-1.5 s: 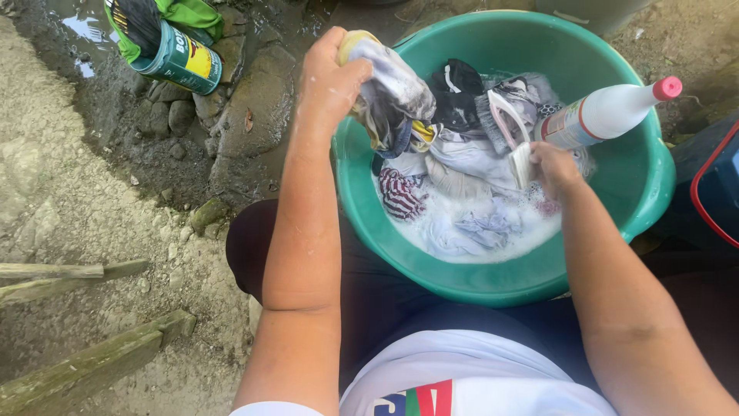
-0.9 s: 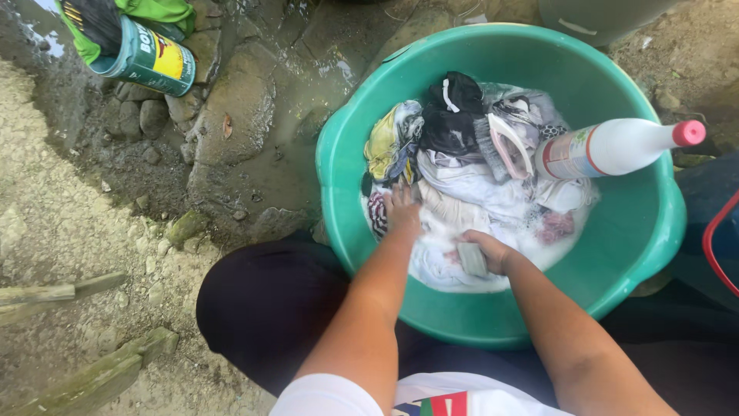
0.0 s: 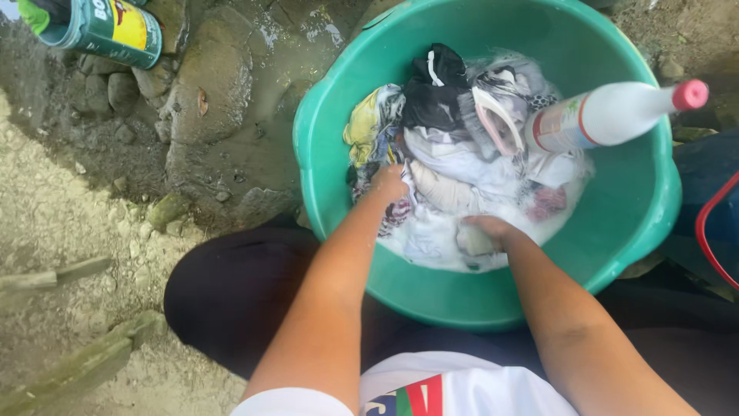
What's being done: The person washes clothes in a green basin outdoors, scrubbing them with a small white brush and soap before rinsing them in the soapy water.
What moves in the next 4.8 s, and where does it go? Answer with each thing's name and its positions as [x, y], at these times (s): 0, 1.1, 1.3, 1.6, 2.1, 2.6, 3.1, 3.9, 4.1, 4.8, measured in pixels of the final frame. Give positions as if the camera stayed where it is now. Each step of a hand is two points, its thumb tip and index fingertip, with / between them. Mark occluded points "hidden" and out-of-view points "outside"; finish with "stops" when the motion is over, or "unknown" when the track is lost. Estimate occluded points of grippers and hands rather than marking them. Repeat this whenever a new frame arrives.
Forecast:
pale soap bar: [473, 239] [485, 210] [494, 236] [486, 243] [483, 242] [480, 234] [494, 239] [547, 257] [534, 255] [567, 226]
white garment: [406, 185] [411, 135] [411, 171] stops
light blue printed garment: hidden hidden hidden hidden hidden [405, 202] [448, 203] [494, 192] [487, 205] [466, 221]
left hand: [406, 183]/[406, 173] [394, 117]/[393, 75] [393, 171]/[394, 154] [405, 233]/[403, 225] [408, 226]/[400, 225] [417, 168]/[411, 172] [395, 162]/[385, 153] [473, 179]/[458, 144] [481, 184]/[479, 148] [451, 164]/[461, 171]
right hand: [466, 218]/[460, 224] [461, 202]/[456, 199] [473, 230]/[469, 231] [464, 234]/[461, 234] [461, 230]/[456, 225] [449, 228]/[447, 210] [485, 205]/[475, 182] [541, 203]/[524, 206] [522, 202]/[512, 215] [476, 221]/[486, 205]

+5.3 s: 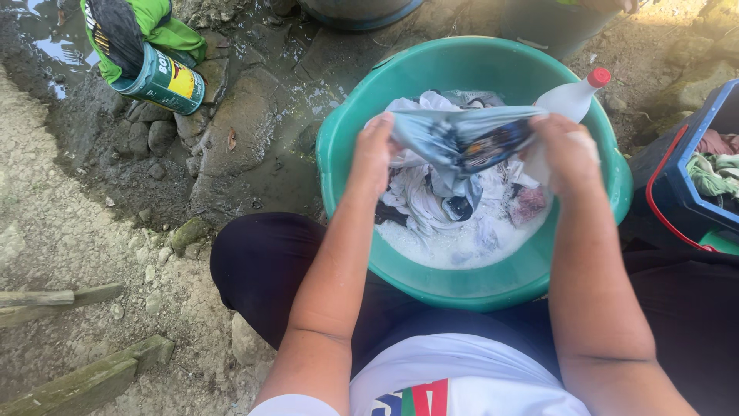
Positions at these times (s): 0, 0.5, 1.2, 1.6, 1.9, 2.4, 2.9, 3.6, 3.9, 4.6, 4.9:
light blue printed garment: [462, 142] [477, 177] [475, 195] [446, 175] [414, 180] [451, 186] [438, 139] [455, 186] [443, 161] [430, 172] [428, 162]
left hand: [386, 117]/[400, 117] [467, 180]/[478, 179] [485, 180]/[500, 179] [445, 148]/[465, 151] [421, 152]/[438, 152] [456, 169]/[462, 170] [402, 112]/[437, 115] [451, 168]/[472, 175] [402, 134]/[442, 140] [398, 147]/[431, 148] [440, 156]/[463, 161]
right hand: [529, 120]/[521, 128] [426, 189]/[431, 186] [485, 173]/[484, 169] [487, 163]/[476, 152] [431, 194]/[432, 167] [463, 168]/[471, 174] [454, 179]/[478, 138] [450, 175]/[472, 164] [501, 143]/[519, 148] [415, 210]/[421, 174] [463, 182]/[468, 167]

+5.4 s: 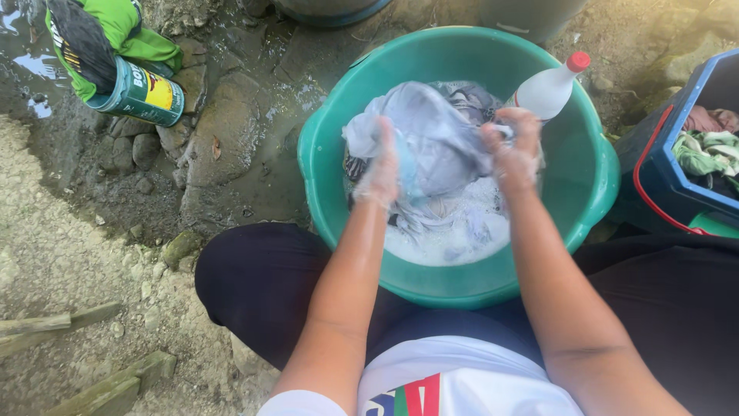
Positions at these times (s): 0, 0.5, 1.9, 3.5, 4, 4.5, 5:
light blue printed garment: [430, 144] [414, 171] [456, 175] [464, 188] [509, 151] [442, 165] [448, 188]
left hand: [382, 122]/[410, 128] [359, 142]/[393, 136] [417, 154]/[415, 146] [472, 164]/[475, 182] [454, 175]/[445, 172] [398, 130]/[405, 127] [431, 161]/[443, 160]
right hand: [476, 137]/[497, 121] [411, 191]/[415, 161] [485, 147]/[481, 148] [473, 141]/[479, 152] [591, 103]/[573, 117] [482, 170]/[491, 138] [409, 199]/[416, 184]

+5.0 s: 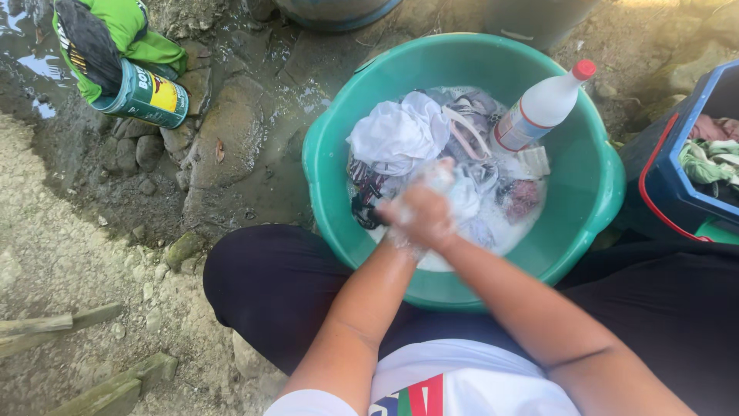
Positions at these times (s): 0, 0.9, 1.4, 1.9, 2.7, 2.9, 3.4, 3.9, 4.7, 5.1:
light blue printed garment: [456, 191] [488, 171] [452, 182] [492, 189] [448, 191] [458, 182] [449, 154] [419, 186] [466, 147] [417, 139]
left hand: [440, 163]/[451, 162] [461, 157]/[471, 153] [453, 157]/[470, 158] [473, 168]/[488, 168] [426, 163]/[442, 164] [438, 165]/[453, 166] [408, 124]/[429, 118] [390, 147]/[413, 141] [393, 130]/[409, 120] [429, 144]/[440, 137]
right hand: [416, 200]/[423, 186] [520, 132]/[506, 139] [447, 177]/[457, 168] [478, 135]/[487, 134] [425, 188]/[445, 164] [453, 173]/[475, 163] [465, 159]/[490, 119] [401, 209]/[416, 170] [563, 124]/[558, 130] [455, 189]/[471, 141]

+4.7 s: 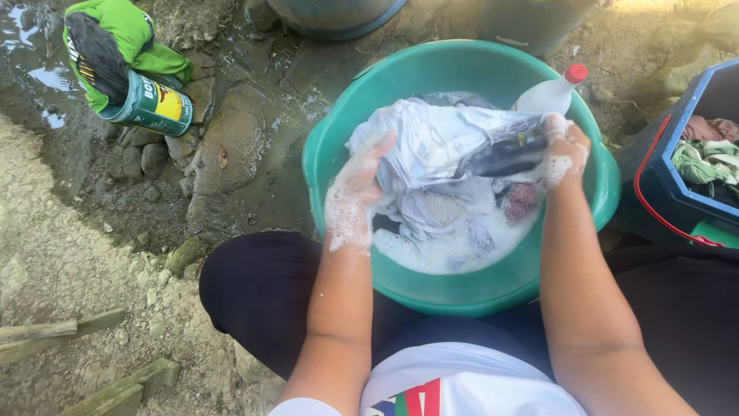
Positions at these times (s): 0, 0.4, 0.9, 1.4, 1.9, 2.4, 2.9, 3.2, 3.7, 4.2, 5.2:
light blue printed garment: [456, 144] [407, 138] [409, 169] [453, 182] [448, 150] [460, 165] [434, 184] [460, 177] [470, 189] [430, 168] [439, 139]
left hand: [382, 130]/[398, 120] [418, 142]/[430, 135] [437, 162]/[446, 161] [440, 156]/[451, 157] [298, 115]/[315, 118] [483, 140]/[482, 134] [399, 149]/[412, 146] [443, 157]/[456, 156] [460, 221]/[470, 217] [343, 141]/[388, 132] [336, 119]/[412, 108]
right hand: [551, 119]/[547, 125] [446, 187]/[461, 139] [380, 236]/[365, 225] [500, 133]/[483, 126] [620, 116]/[605, 107] [464, 164]/[466, 133] [409, 199]/[403, 180] [456, 164]/[458, 155] [482, 130]/[484, 134] [442, 178]/[442, 145] [495, 121]/[510, 104]

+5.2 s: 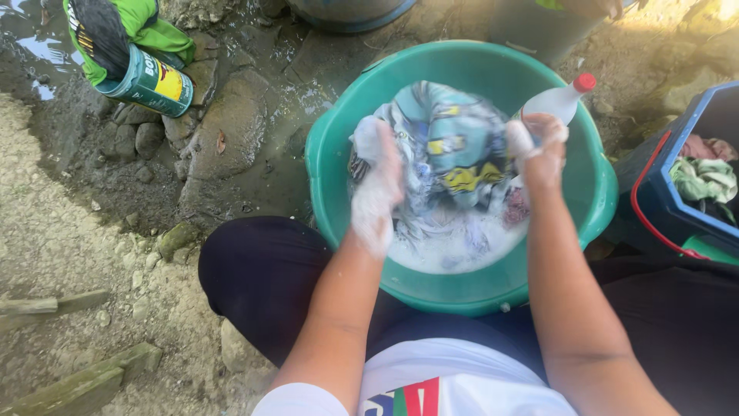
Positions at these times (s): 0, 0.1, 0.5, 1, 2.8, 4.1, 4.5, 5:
light blue printed garment: [450, 144] [449, 160] [412, 166] [448, 193] [465, 164] [452, 183] [434, 146] [422, 133]
left hand: [354, 117]/[427, 112] [373, 120]/[450, 122] [335, 163]/[389, 139] [403, 174]/[454, 172] [377, 137]/[436, 134] [438, 173]/[460, 171] [399, 137]/[424, 130] [336, 128]/[390, 108]
right hand: [504, 132]/[519, 118] [476, 153]/[504, 116] [415, 197]/[421, 165] [443, 188]/[445, 172] [502, 143]/[500, 145] [454, 169]/[465, 152] [538, 122]/[552, 130] [460, 169]/[480, 150]

